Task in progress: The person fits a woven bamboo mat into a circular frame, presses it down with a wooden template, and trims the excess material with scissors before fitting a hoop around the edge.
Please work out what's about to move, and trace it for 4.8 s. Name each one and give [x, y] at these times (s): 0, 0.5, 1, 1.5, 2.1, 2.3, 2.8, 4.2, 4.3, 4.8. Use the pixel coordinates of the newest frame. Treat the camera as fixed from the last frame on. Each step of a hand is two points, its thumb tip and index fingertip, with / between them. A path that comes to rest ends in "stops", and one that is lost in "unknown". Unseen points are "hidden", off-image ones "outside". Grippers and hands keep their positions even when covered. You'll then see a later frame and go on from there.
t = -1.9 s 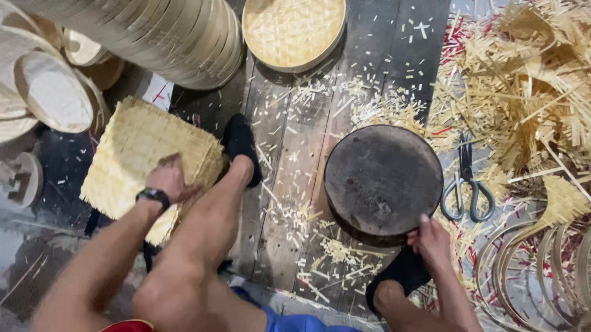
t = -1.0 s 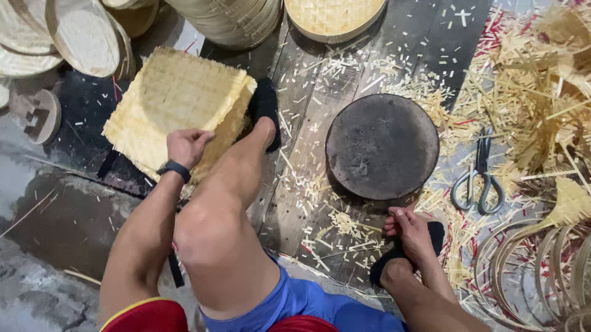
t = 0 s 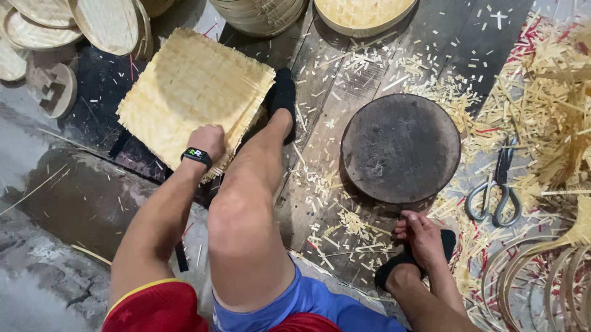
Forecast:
square woven bamboo mat: [196, 99] [225, 33] [418, 157] [415, 153] [466, 170] [459, 150] [423, 148] [430, 157] stops
thin bamboo hoop: hidden hidden hidden hidden hidden hidden hidden outside outside [472, 160]
left hand: [218, 137]/[215, 133] [189, 106]/[208, 81] [378, 210]/[384, 206] [344, 148]/[340, 142] [418, 211]/[415, 212] [385, 178]/[383, 177] [344, 154]/[338, 149] [475, 170]/[478, 181] [474, 150]/[498, 162] [387, 103]/[393, 118]
right hand: [413, 215]/[402, 213] [414, 215]/[403, 213] [465, 199]/[455, 197] [445, 195]/[465, 190] [399, 190]/[414, 168] [396, 189]/[411, 165] [398, 185]/[412, 159] outside outside outside/[562, 196]

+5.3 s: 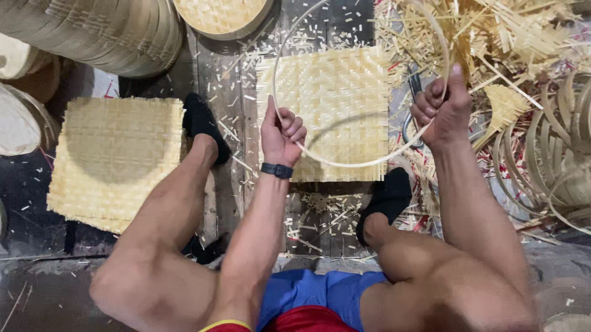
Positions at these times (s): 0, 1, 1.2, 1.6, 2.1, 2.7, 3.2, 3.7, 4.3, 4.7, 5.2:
thin bamboo hoop: [361, 81] [349, 125] [355, 103] [358, 103] [360, 93] [352, 96] [331, 98] [329, 112] [328, 114] stops
left hand: [268, 96]/[283, 112] [291, 62]/[286, 87] [268, 71]/[288, 89] [269, 88]/[278, 102] [271, 104]/[287, 115] [267, 109]/[278, 128] [268, 112]/[260, 98] [276, 127]/[271, 115] [277, 130]/[272, 121] [278, 133]/[274, 125] [277, 133]/[274, 127]
right hand: [464, 64]/[444, 93] [431, 75]/[425, 103] [442, 73]/[430, 101] [450, 65]/[438, 95] [452, 78]/[425, 90] [437, 80]/[426, 93] [395, 88]/[404, 79] [384, 108]/[387, 104] [384, 106]/[388, 102] [385, 107]/[389, 108] [383, 109]/[388, 110]

